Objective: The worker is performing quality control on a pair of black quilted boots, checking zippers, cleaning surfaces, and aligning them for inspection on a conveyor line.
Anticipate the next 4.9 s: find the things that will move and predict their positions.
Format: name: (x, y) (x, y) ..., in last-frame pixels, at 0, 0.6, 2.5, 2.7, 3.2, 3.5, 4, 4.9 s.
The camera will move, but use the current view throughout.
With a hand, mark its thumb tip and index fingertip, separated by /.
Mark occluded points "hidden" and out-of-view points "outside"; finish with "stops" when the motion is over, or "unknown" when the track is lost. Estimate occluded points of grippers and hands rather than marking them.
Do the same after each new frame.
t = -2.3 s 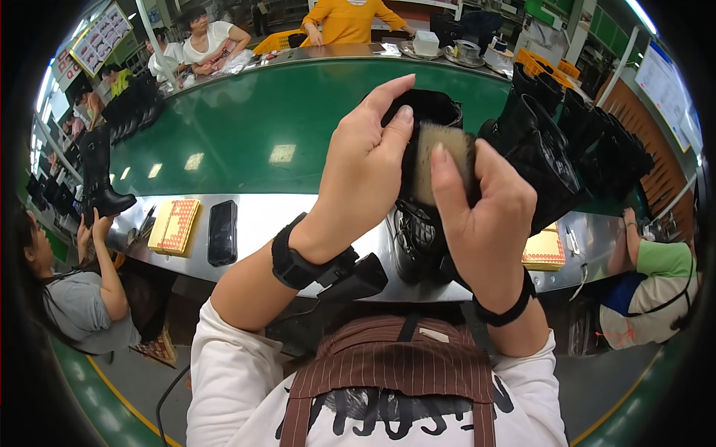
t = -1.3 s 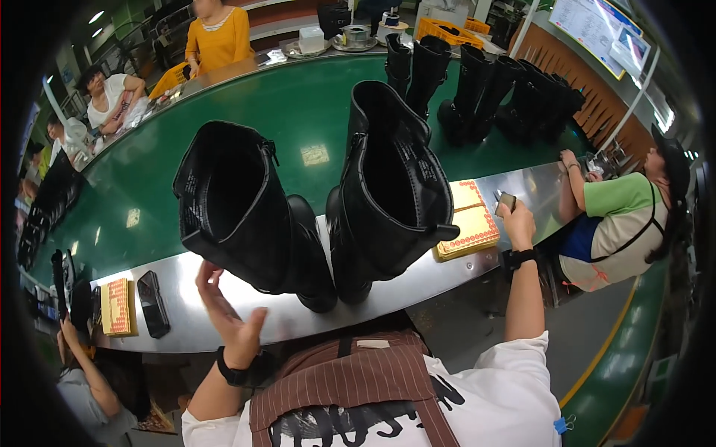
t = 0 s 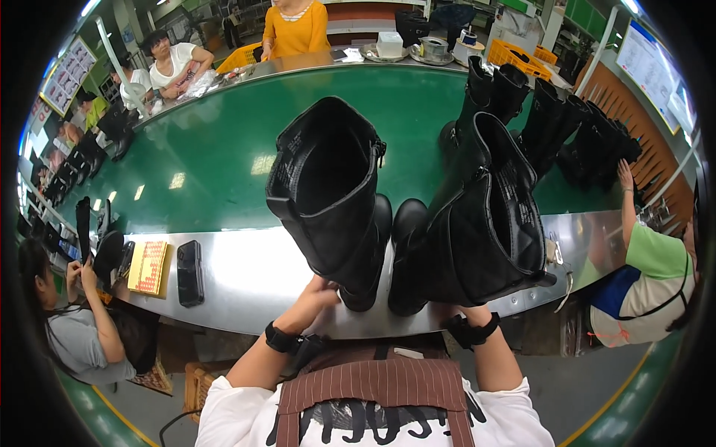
black quilted tall boot: (333, 207) (258, 228) (333, 142) (333, 141) (331, 139) (332, 139) (331, 136) (357, 179)
black quilted tall boot: (464, 229) (340, 233) (375, 118) (376, 118) (375, 116) (379, 109) (375, 108) (381, 177)
left hand: (349, 291)/(344, 265) (343, 255)/(348, 237) (304, 202)/(322, 195) (303, 203)/(320, 194) (305, 206)/(316, 196) (305, 208)/(313, 196) (304, 206)/(314, 193) (317, 240)/(347, 237)
right hand: (430, 274)/(434, 253) (418, 231)/(425, 215) (432, 200)/(413, 195) (433, 200)/(415, 195) (432, 201)/(414, 197) (431, 203)/(413, 199) (433, 201)/(412, 195) (429, 243)/(394, 244)

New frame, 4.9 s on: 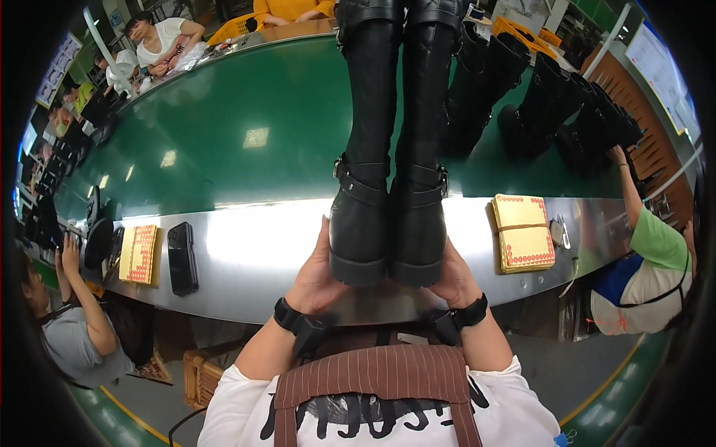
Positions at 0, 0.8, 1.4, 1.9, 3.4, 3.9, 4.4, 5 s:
black quilted tall boot: (365, 151) (281, 177) (251, 200) stops
black quilted tall boot: (423, 151) (400, 164) (421, 159) (456, 159) (446, 161) (454, 177) (431, 175) (413, 216)
small shoe brush: (558, 234) (558, 234) (558, 234) (557, 226) (438, 242) (460, 260) (570, 223) (565, 233)
left hand: (322, 219)/(352, 215) (268, 238)/(280, 223) (412, 312)/(335, 232) (434, 260)/(398, 203) (436, 278)/(394, 219) (439, 282)/(403, 223) (397, 292)/(356, 248) (363, 312)/(333, 276)
right hand: (443, 223)/(404, 223) (426, 230)/(390, 232) (437, 225)/(391, 225) (552, 227)/(568, 230) (438, 262)/(456, 248) (452, 270)/(479, 262) (571, 224)/(573, 226) (471, 252)/(467, 237)

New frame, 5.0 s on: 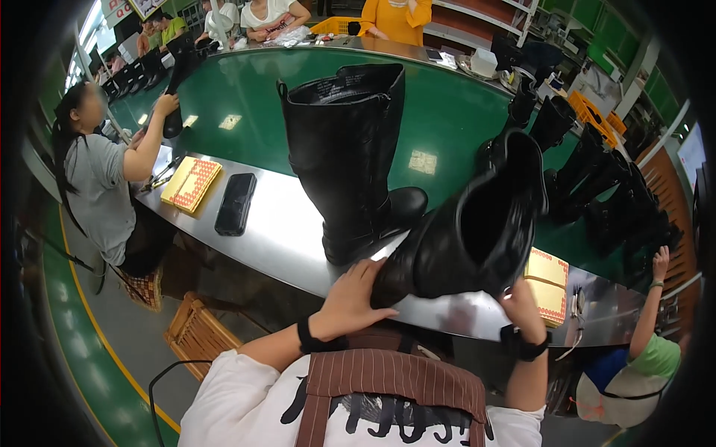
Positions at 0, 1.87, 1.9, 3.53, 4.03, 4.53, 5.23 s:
black quilted tall boot: (351, 168) (465, 60) (465, 63) (457, 68) stops
black quilted tall boot: (464, 235) (443, 63) (442, 66) (426, 60) stops
left hand: (392, 305)/(378, 265) (333, 198)/(336, 189) (334, 199)/(336, 191) (341, 189)/(345, 185) stops
right hand: (497, 286)/(498, 272) (435, 67)/(456, 66) (430, 79)/(452, 76) unknown

